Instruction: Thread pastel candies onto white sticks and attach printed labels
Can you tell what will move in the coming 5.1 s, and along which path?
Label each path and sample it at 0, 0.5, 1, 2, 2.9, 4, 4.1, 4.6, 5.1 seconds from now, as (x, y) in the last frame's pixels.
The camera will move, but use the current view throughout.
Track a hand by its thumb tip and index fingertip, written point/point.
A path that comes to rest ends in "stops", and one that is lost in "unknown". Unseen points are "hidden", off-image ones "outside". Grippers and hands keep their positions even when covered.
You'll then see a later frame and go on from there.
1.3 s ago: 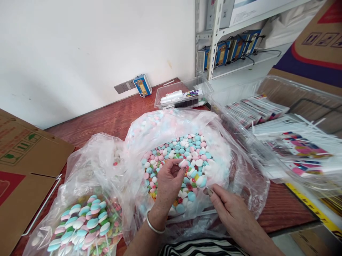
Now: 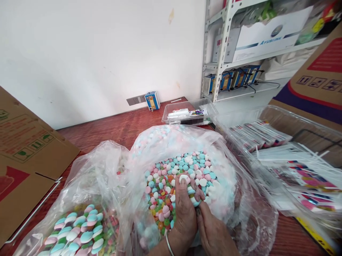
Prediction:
white candy stick: (193, 198) (113, 219) (81, 245) outside stops
white candy stick: hidden hidden hidden (189, 225) (226, 218) (208, 219) (207, 219) (198, 216) (197, 215)
pink and white candy: (150, 184) (122, 190) hidden hidden hidden hidden hidden hidden hidden
right hand: (198, 212)/(191, 193) (178, 221)/(174, 212) (206, 242)/(208, 254) (201, 233)/(197, 235) (218, 204)/(209, 197) (208, 221)/(207, 235) (207, 221)/(207, 238) (197, 217)/(199, 234) (196, 218)/(201, 236)

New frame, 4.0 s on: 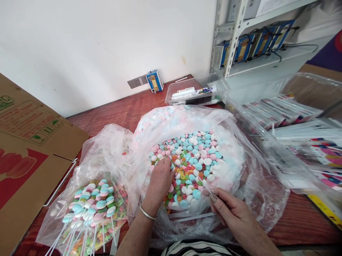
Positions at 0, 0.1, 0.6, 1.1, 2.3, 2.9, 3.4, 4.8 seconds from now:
white candy stick: (211, 194) (211, 194) (201, 191) (200, 190) (204, 176) (191, 184) (192, 184) (184, 196)
white and blue candy: hidden hidden hidden hidden (185, 173) (181, 169) (184, 171) (182, 192)
left hand: (171, 171)/(172, 168) (170, 170)/(171, 167) (168, 171)/(171, 168) (169, 171)/(170, 169) (187, 175)/(185, 168) (185, 172)/(180, 165) (187, 174)/(185, 169) (156, 187)/(159, 186)
right hand: (211, 196)/(210, 207) (210, 196)/(210, 210) (200, 192)/(201, 206) (200, 193)/(203, 208) (197, 178)/(193, 176) (196, 194)/(187, 194) (194, 191)/(193, 200) (186, 199)/(193, 213)

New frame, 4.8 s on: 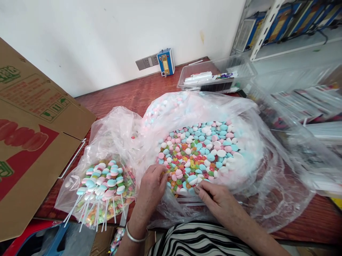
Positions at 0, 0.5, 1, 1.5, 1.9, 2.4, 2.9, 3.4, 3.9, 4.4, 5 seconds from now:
white candy stick: (194, 183) (194, 183) (190, 182) (197, 176) (197, 179) (202, 183) (215, 171) (213, 172) (215, 173) (227, 170) (224, 171)
white and blue candy: (192, 180) (192, 180) (188, 180) (195, 174) (195, 177) (200, 179) (214, 169) (212, 170) (214, 170) (227, 167) (223, 168)
green gummy ring: hidden hidden (179, 169) (189, 170) (187, 169) (198, 175) (213, 166) (210, 166) (212, 166) (225, 163) (221, 164)
left hand: (165, 173)/(168, 172) (168, 173)/(172, 169) (179, 170)/(178, 166) (187, 176)/(187, 165) (184, 164)/(185, 163) (191, 167)/(206, 176) (183, 146)/(187, 142) (173, 140)/(175, 142) (195, 134)/(196, 134) (203, 153)/(208, 153) (199, 133)/(201, 134)
right hand: (197, 187)/(203, 200) (196, 188)/(202, 200) (192, 186)/(198, 199) (198, 180)/(197, 191) (203, 189)/(199, 196) (203, 190)/(201, 197) (214, 173)/(205, 176) (213, 176)/(211, 183) (214, 175)/(215, 185) (224, 174)/(223, 183) (221, 174)/(220, 184)

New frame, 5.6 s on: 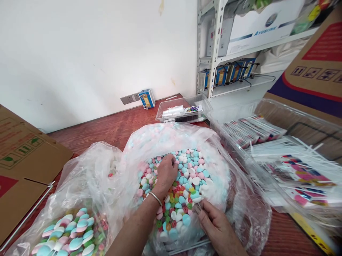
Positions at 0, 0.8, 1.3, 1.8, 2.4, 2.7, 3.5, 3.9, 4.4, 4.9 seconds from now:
white candy stick: (198, 203) (194, 203) (182, 205) (184, 208) (187, 212) (187, 208) (189, 217) (188, 209) (175, 220) (173, 221)
white and blue candy: (197, 199) (192, 196) (186, 211) (187, 211) (186, 208) (185, 203) (188, 211) (189, 208) (176, 222) (175, 223)
green gummy ring: (196, 195) (188, 202) (183, 207) (185, 207) (184, 204) (184, 199) (185, 202) (186, 204) (172, 218) (171, 219)
pink and blue candy: hidden (176, 192) (172, 187) (174, 190) (178, 192) (181, 195) (181, 195) (181, 195) (167, 211) (165, 212)
left hand: (176, 163)/(176, 161) (180, 195)/(177, 185) (175, 191)/(172, 182) (177, 193)/(175, 185) (178, 198)/(180, 188) (177, 201)/(178, 189) (176, 191)/(183, 200) (159, 194)/(161, 183) (150, 201)/(153, 198) (156, 206)/(156, 206)
right hand: (197, 208)/(197, 218) (190, 207)/(191, 219) (185, 220)/(191, 235) (188, 218)/(188, 232) (185, 214)/(189, 228) (186, 209)/(184, 218) (189, 225)/(185, 219) (191, 218)/(192, 228) (182, 231)/(184, 244) (180, 233)/(182, 246)

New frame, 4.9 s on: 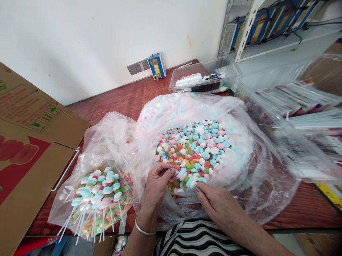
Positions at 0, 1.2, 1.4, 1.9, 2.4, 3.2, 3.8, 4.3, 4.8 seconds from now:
white candy stick: (190, 181) (193, 182) (193, 180) (204, 176) (214, 172) (250, 165) (249, 164) (230, 162) (213, 173)
white and blue candy: (192, 183) (194, 183) (195, 182) (206, 177) (216, 174) (252, 165) (246, 156) (228, 158) (215, 174)
green gummy ring: (188, 180) (190, 179) (190, 177) (199, 174) (207, 170) (239, 161) (233, 152) (221, 154) (208, 170)
pink and blue candy: (182, 174) (185, 174) (186, 173) (195, 169) (204, 164) (235, 155) (230, 146) (217, 148) (204, 164)
orange gummy ring: (177, 169) (179, 167) (181, 168) (190, 164) (201, 160) (232, 149) (228, 139) (214, 142) (200, 159)
light blue candy: hidden hidden hidden hidden hidden (213, 151) (218, 157) (211, 160) (192, 151)
left hand: (175, 169)/(175, 168) (178, 167)/(178, 169) (181, 169)/(179, 169) (190, 159)/(201, 164) (195, 155)/(207, 157) (215, 151)/(213, 149) (222, 161)/(213, 155) (213, 161)/(208, 155) (194, 153)/(190, 149)
right hand: (197, 190)/(199, 200) (200, 191)/(202, 202) (201, 189)/(202, 199) (210, 186)/(206, 192) (217, 181)/(211, 188) (246, 175)/(242, 183) (231, 167)/(228, 168) (224, 167)/(220, 173) (218, 183)/(216, 193)

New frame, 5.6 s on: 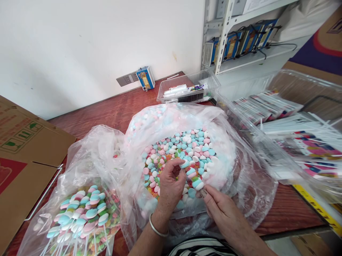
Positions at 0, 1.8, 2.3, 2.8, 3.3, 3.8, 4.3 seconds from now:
white candy stick: (198, 184) (48, 254) outside outside outside hidden hidden
white candy stick: hidden hidden hidden (196, 202) (211, 201) (247, 203) (252, 198)
white and blue candy: (199, 185) (44, 243) (41, 244) (38, 244) (38, 244) hidden hidden
left hand: (184, 169)/(184, 162) (91, 185)/(93, 176) (85, 198)/(84, 190) (184, 191)/(186, 186) (188, 210)/(198, 207) (188, 162)/(194, 163) (196, 152)/(193, 155)
right hand: (203, 192)/(204, 204) (192, 202)/(188, 205) (201, 209)/(199, 216) (206, 208)/(203, 211) (216, 197)/(204, 195) (235, 179)/(226, 170) (241, 179)/(231, 173)

